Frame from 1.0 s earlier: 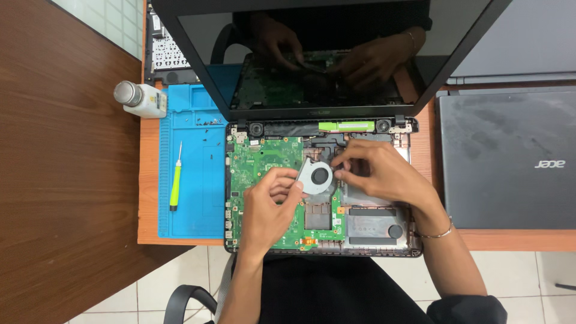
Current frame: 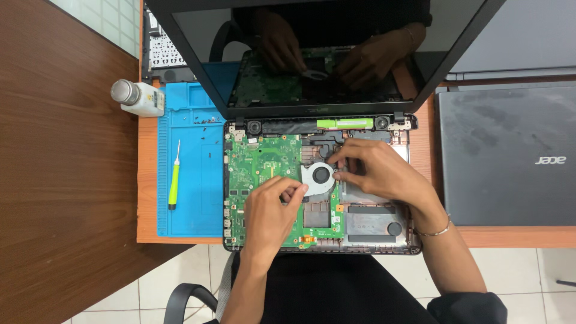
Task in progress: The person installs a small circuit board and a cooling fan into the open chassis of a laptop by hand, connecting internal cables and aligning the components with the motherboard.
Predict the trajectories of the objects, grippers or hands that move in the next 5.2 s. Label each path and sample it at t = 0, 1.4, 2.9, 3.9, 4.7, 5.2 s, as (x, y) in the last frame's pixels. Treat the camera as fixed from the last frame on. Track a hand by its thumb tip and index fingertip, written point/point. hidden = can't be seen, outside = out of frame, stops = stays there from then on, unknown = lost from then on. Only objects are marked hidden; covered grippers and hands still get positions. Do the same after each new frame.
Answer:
left hand: (305, 189)/(301, 191) (302, 184)/(298, 186) (304, 194)/(305, 183) (313, 199)/(316, 179) (301, 197)/(303, 181) (290, 185)/(292, 173)
right hand: (335, 180)/(329, 163) (341, 183)/(335, 163) (340, 177)/(340, 170) (339, 180)/(340, 166) (317, 176)/(318, 164) (305, 170)/(309, 161)

